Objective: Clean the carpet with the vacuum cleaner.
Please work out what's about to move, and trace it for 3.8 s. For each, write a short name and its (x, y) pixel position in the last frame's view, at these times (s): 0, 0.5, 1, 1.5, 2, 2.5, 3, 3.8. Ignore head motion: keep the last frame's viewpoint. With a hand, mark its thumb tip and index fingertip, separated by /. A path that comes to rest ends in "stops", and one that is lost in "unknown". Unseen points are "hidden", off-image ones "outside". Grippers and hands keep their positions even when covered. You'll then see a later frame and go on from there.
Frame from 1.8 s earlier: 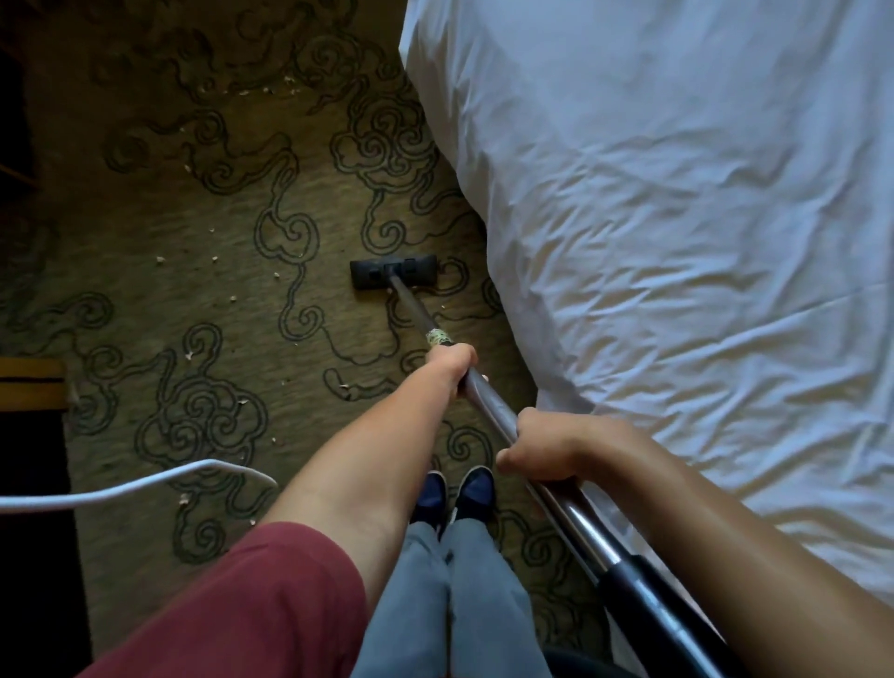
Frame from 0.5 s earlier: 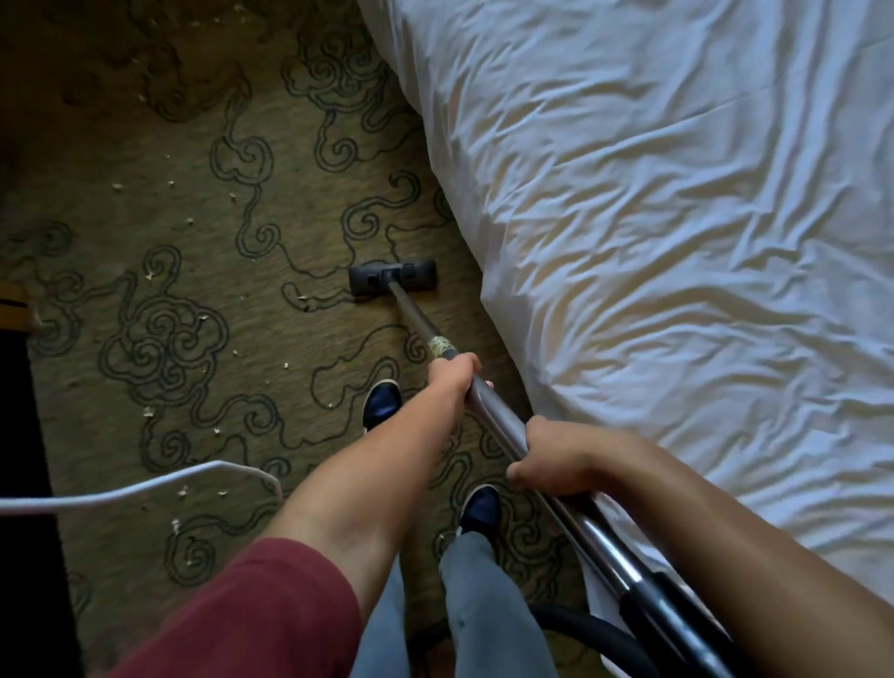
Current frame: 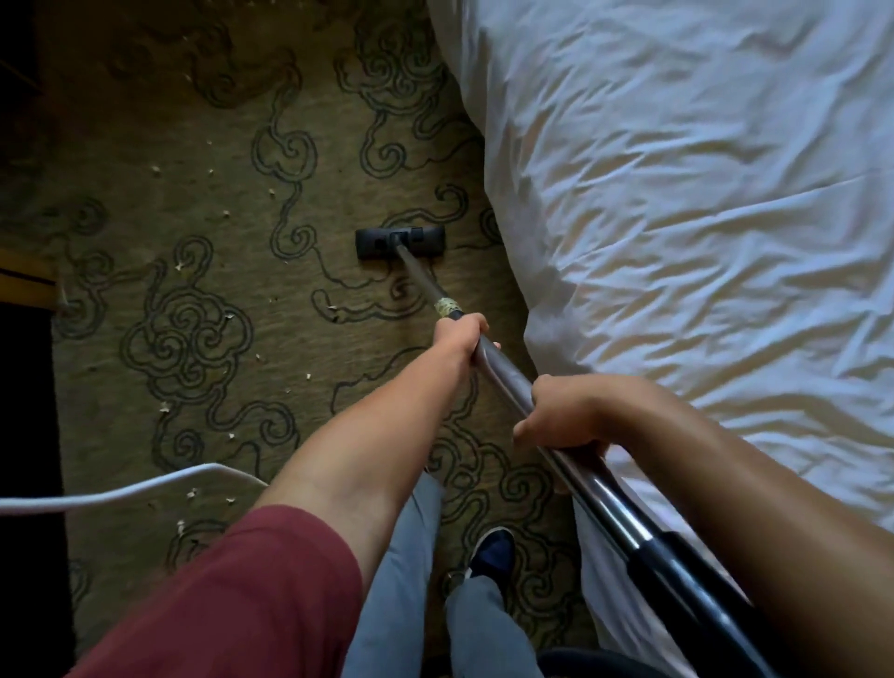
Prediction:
metal vacuum wand with black floor nozzle: (500, 372) (400, 193) (350, 11) outside outside outside outside outside
left hand: (485, 329)/(472, 329) (398, 179)/(391, 179) (347, 27)/(337, 20) outside outside outside outside outside
right hand: (512, 435)/(535, 407) (388, 212)/(418, 208) outside outside outside outside outside outside

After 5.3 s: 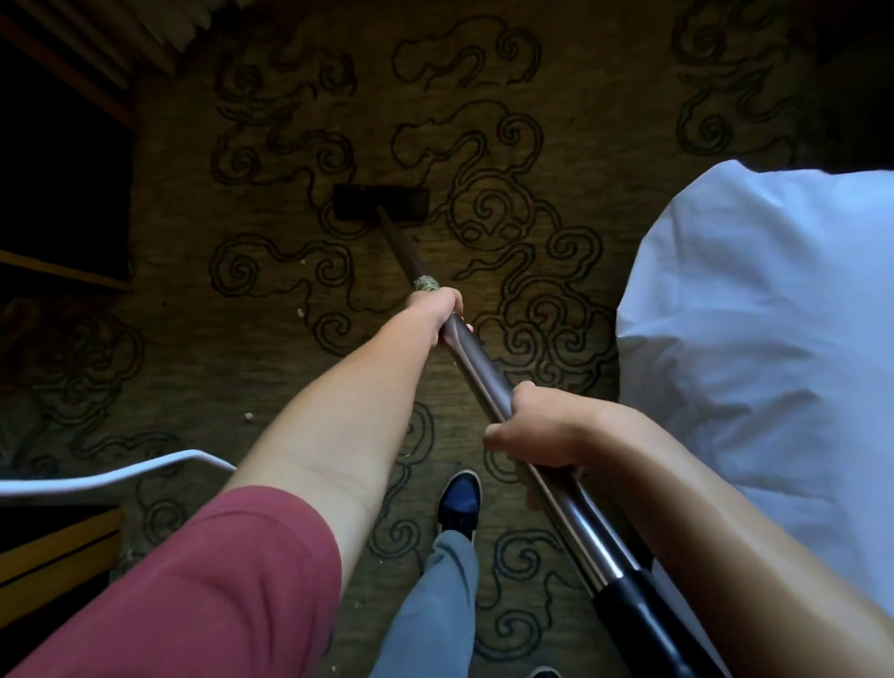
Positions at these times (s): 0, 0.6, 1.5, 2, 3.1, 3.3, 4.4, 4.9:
metal vacuum wand with black floor nozzle: (475, 363) (573, 628) outside (563, 632) (453, 425) (417, 472) (450, 456) (388, 378)
left hand: (459, 316)/(451, 307) (545, 535)/(532, 514) outside/(576, 652) (542, 540)/(527, 516) (440, 369)/(432, 362) (404, 405)/(394, 398) (428, 379)/(415, 373) (386, 332)/(384, 329)
right hand: (483, 431)/(516, 411) outside outside outside (470, 532)/(499, 506) (427, 589)/(455, 566) (479, 591)/(512, 564) (378, 467)/(425, 434)

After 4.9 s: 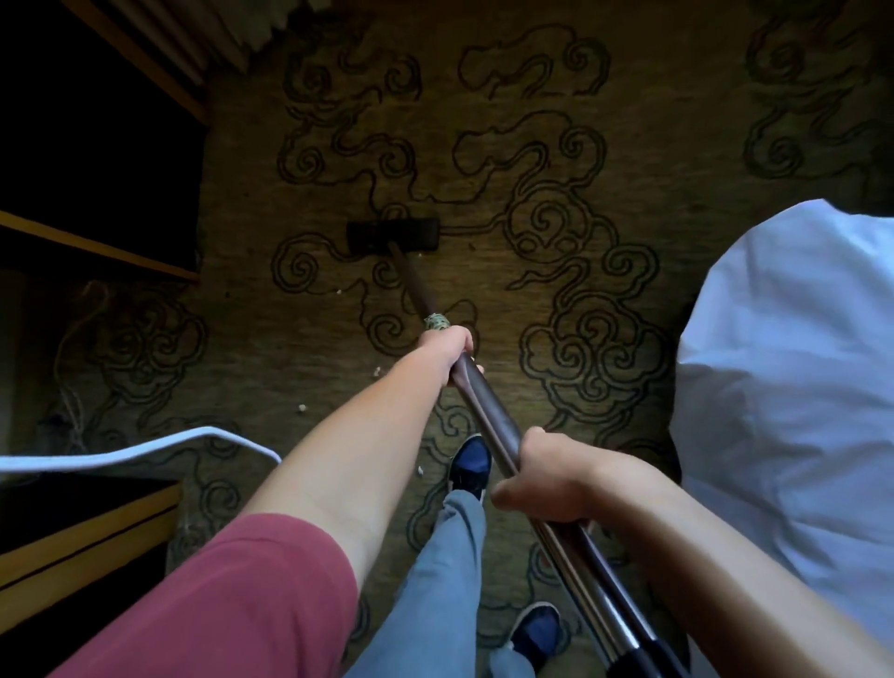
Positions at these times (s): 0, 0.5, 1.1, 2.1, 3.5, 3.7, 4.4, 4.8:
metal vacuum wand with black floor nozzle: (481, 400) (459, 506) outside (460, 419) outside outside outside outside
left hand: (471, 352)/(465, 347) (445, 445)/(440, 436) (580, 663)/(564, 632) (449, 369)/(442, 362) outside outside outside outside
right hand: (492, 492)/(526, 461) (476, 627)/(506, 585) outside (469, 502)/(506, 472) outside outside outside outside

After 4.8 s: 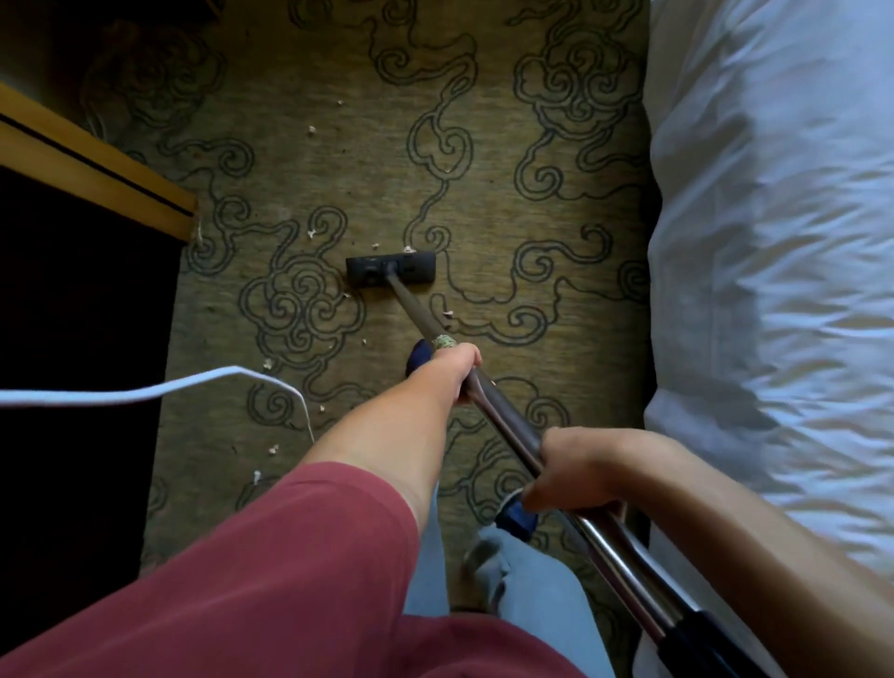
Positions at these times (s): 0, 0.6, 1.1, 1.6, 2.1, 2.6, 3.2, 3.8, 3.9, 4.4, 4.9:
metal vacuum wand with black floor nozzle: (496, 407) (517, 563) (521, 672) outside outside (501, 522) (424, 295) (408, 144) (395, 118) (328, 22) (323, 79)
left hand: (482, 366)/(479, 365) (501, 498)/(492, 498) (495, 587)/(489, 574) outside/(587, 674) (561, 602)/(558, 602) (484, 457)/(480, 458) (419, 268)/(415, 265) (404, 142)/(398, 152) (391, 114)/(388, 133) (334, 19)/(333, 36) (333, 80)/(327, 86)
right hand: (527, 502)/(543, 474) outside/(569, 656) outside outside outside (525, 642)/(544, 606) (429, 350)/(456, 345) (414, 153)/(435, 157) (397, 122)/(423, 131) (306, 19)/(340, 31) (310, 80)/(335, 83)

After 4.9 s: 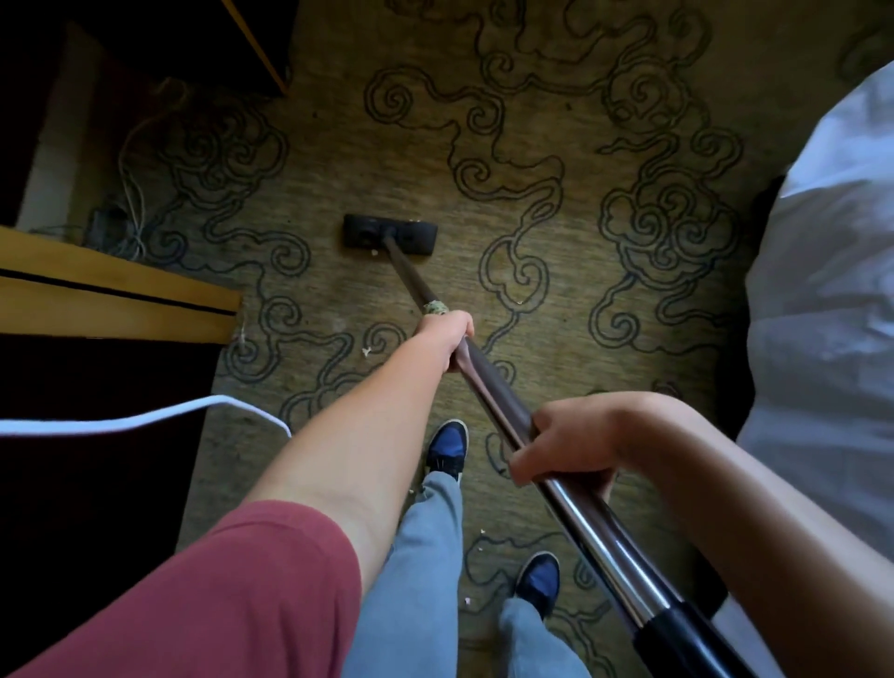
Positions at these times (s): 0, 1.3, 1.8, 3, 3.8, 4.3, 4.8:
metal vacuum wand with black floor nozzle: (486, 382) outside (551, 625) outside (549, 612) outside outside
left hand: (474, 334)/(463, 332) (587, 604)/(576, 597) (520, 542)/(512, 533) outside (521, 525)/(513, 514) (552, 585)/(534, 563) outside/(618, 649)
right hand: (513, 475)/(534, 463) outside outside outside outside outside outside

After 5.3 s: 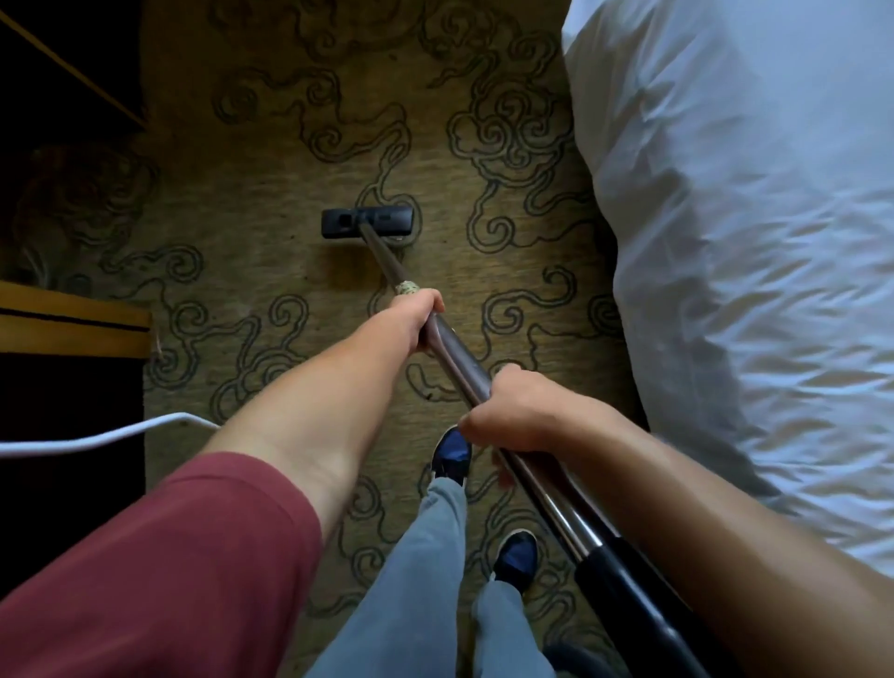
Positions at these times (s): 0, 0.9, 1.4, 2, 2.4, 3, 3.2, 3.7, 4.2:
metal vacuum wand with black floor nozzle: (458, 362) (455, 492) outside outside outside outside outside outside outside
left hand: (443, 313)/(434, 312) (440, 438)/(439, 434) (421, 625)/(421, 626) outside outside outside outside outside outside
right hand: (469, 427)/(493, 405) (483, 591)/(496, 556) outside outside outside outside outside outside outside

